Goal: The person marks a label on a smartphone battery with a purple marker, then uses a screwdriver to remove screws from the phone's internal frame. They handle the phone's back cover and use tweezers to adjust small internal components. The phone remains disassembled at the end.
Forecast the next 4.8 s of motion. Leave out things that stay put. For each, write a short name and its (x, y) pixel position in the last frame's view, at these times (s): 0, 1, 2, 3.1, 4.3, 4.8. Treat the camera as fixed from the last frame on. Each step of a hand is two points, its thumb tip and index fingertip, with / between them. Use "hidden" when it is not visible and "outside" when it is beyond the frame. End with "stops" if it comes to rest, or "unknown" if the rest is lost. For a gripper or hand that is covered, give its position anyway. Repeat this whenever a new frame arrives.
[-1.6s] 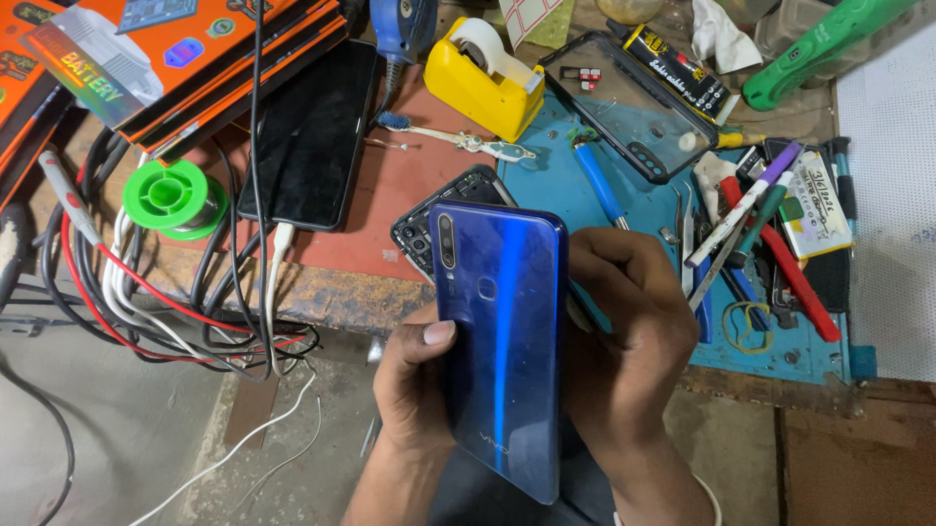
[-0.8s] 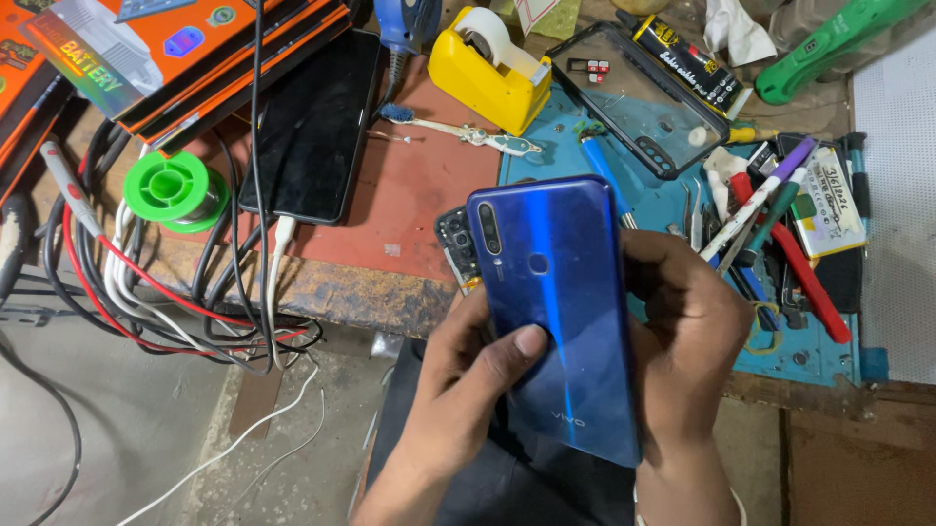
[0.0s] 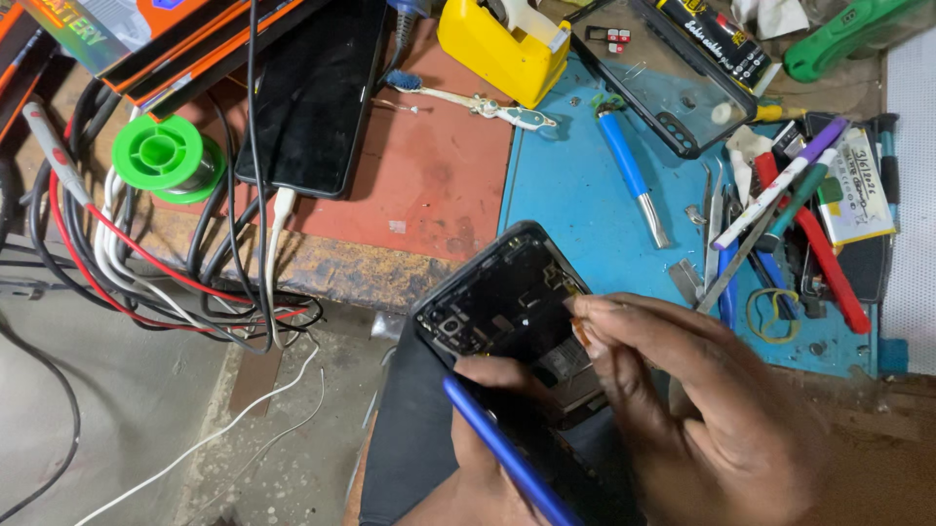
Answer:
blue phone back cover: (519, 460) (498, 495) (513, 500) (539, 454) (507, 454) (510, 453)
opened smartphone body with battery: (512, 329) (506, 376) (562, 399) (553, 399) (543, 407) (542, 403)
left hand: (621, 477)/(501, 349) (551, 443)/(525, 428) (565, 480)/(544, 455) (524, 453)/(513, 421) (465, 375)/(507, 357) (495, 422)/(509, 416)
right hand: (595, 344)/(604, 297) (599, 398)/(603, 353) (677, 419)/(694, 358) (614, 400)/(614, 382) (594, 392)/(600, 375) (588, 392)/(583, 355)

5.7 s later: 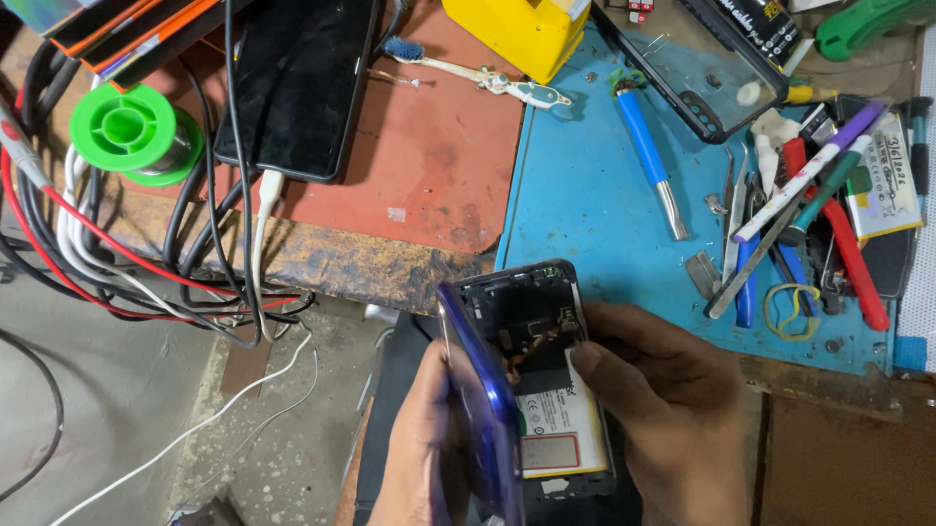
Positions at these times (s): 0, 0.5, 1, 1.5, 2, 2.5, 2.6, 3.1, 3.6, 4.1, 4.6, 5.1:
blue phone back cover: (483, 409) (517, 425) (444, 355) (491, 284) (532, 239) (561, 177) (547, 183) (545, 164) (550, 175) (549, 185) (555, 179) (557, 155)
opened smartphone body with battery: (548, 387) (547, 367) (514, 353) (509, 321) (504, 290) (512, 266) (510, 269) (524, 253) (535, 250) (535, 258) (539, 257) (532, 248)
left hand: (436, 352)/(481, 377) (446, 359)/(520, 337) (488, 468)/(474, 338) (505, 360)/(468, 264) (434, 345)/(466, 228) (529, 347)/(445, 227) (512, 336)/(428, 217) (539, 329)/(485, 227) (544, 320)/(479, 180) (541, 333)/(478, 201) (532, 297)/(477, 193) (463, 186)/(446, 151)
right hand: (582, 354)/(574, 314) (579, 343)/(568, 326) (551, 373)/(580, 280) (544, 420)/(560, 354) (574, 326)/(589, 220) (616, 222)/(630, 189) (603, 220)/(618, 191) (601, 197)/(623, 159) (603, 197)/(630, 167) (604, 210)/(632, 167) (613, 204)/(644, 162) (620, 177)/(648, 157)

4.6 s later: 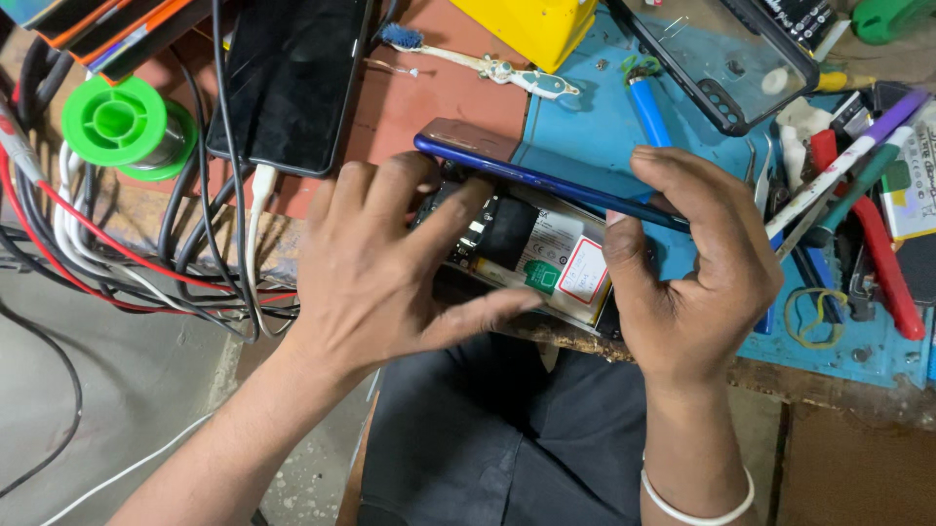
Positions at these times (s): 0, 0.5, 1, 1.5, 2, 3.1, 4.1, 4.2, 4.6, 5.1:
blue phone back cover: (553, 175) (557, 150) (573, 156) (562, 132) (555, 135) (565, 148) (573, 154) stops
curved metal tweezers: (735, 187) (735, 187) (735, 187) (735, 187) (735, 187) (735, 187) (750, 164) (760, 160) (795, 178) (896, 220)
purple and white marker: (848, 162) (848, 162) (848, 162) (848, 162) (805, 158) (849, 130) stops
flat metal scalpel handle: (801, 226) (801, 226) (773, 253) (751, 274) (733, 291) hidden hidden hidden (776, 307) (776, 307)
left hand: (525, 299)/(470, 189) (457, 180)/(440, 143) (456, 168)/(385, 91) (435, 122)/(427, 76) (417, 116)/(387, 107) (400, 161)/(449, 127) (453, 159)/(467, 121) (451, 159)/(465, 123) stops
right hand: (614, 203)/(648, 160) (623, 174)/(653, 154) (632, 175)/(708, 131) (723, 223)/(755, 197) (741, 266)/(775, 240) (738, 227)/(775, 211) (751, 184)/(775, 189) (767, 191)/(795, 191) (771, 202)/(817, 171) (791, 208)/(839, 209)

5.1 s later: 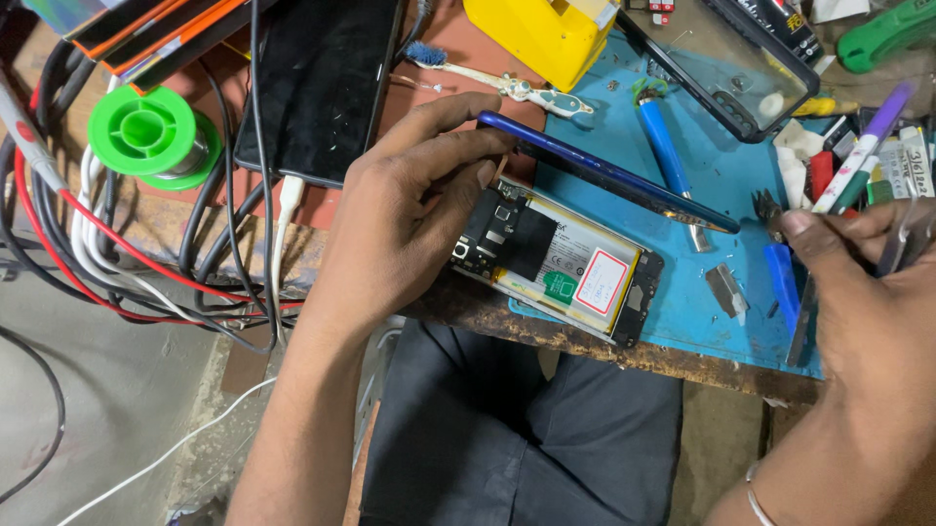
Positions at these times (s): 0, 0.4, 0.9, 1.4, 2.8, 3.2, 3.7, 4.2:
curved metal tweezers: (907, 237) (863, 229) (843, 239) (897, 244) (598, 248) (587, 250) (587, 248) (572, 243)
right hand: (798, 223)/(844, 225) (795, 221)/(848, 213) (783, 227)/(815, 207) (836, 234)/(864, 219) (549, 233)/(569, 203) (538, 230)/(558, 202) (538, 230)/(558, 202) (525, 224)/(562, 203)

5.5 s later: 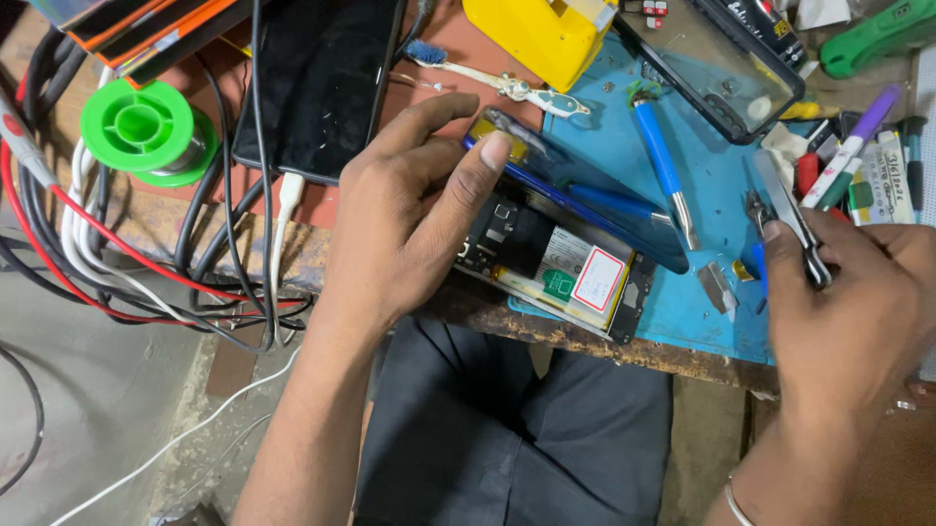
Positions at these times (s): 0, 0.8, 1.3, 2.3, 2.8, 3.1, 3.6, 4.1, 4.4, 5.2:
blue phone back cover: (578, 190) (589, 184) (544, 270) (592, 239) (605, 205) (607, 203) (609, 192) stops
green precision screwdriver: (838, 187) (838, 187) (838, 187) (838, 187) (838, 187) (838, 187) (864, 186) outside (868, 350) (855, 318)
left hand: (505, 149)/(486, 156) (501, 169)/(485, 160) (497, 305)/(428, 175) (505, 281)/(486, 151) (496, 166)/(526, 115) (499, 164)/(522, 120) (496, 161)/(513, 129) stops
right hand: (777, 243)/(811, 225) (578, 287)/(691, 125) (563, 353)/(641, 307) (622, 326)/(655, 230) (744, 234)/(762, 212) (846, 226)/(852, 242) (850, 235)/(850, 211) outside (886, 362)/(877, 343) (813, 302)/(816, 322)

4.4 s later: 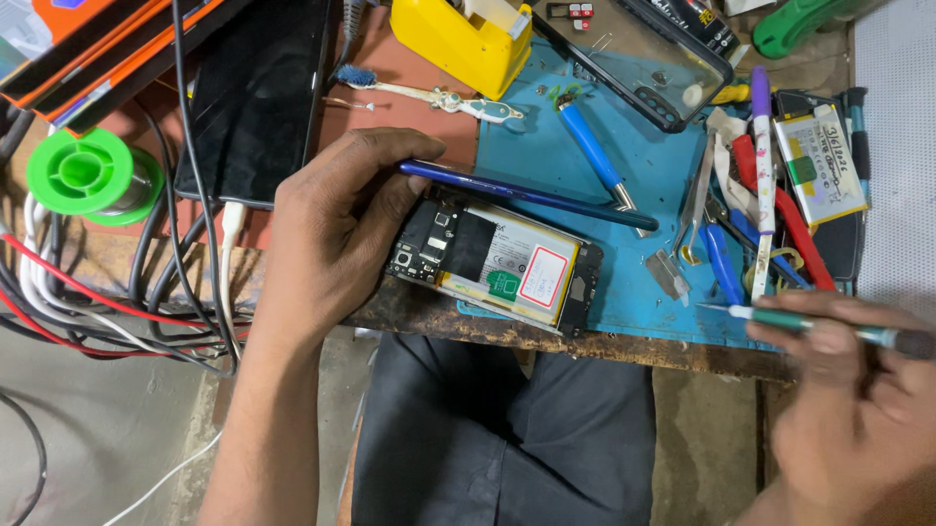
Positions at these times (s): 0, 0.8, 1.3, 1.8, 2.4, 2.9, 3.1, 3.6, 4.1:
blue phone back cover: (528, 196) (525, 196) (530, 195) (529, 194) (530, 194) (526, 192) (521, 190) (502, 179) (496, 159)
green precision screwdriver: (812, 324) (787, 293) (853, 340) (790, 298) (798, 298) (794, 293) (667, 282) (527, 204) (511, 199)
left hand: (420, 182)/(427, 148) (419, 182)/(425, 147) (421, 182)/(427, 149) (424, 178)/(431, 145) (423, 179)/(428, 151) (418, 182)/(421, 147) (413, 186)/(420, 149) (382, 170)/(359, 175) (378, 173)/(380, 173)
right hand: (831, 334)/(822, 316) (748, 283)/(758, 302) (851, 310)/(907, 318) (733, 311)/(884, 323) (736, 279)/(930, 313) (716, 290)/(908, 324) (625, 295)/(789, 299) (522, 219)/(627, 208) (524, 218)/(595, 205)

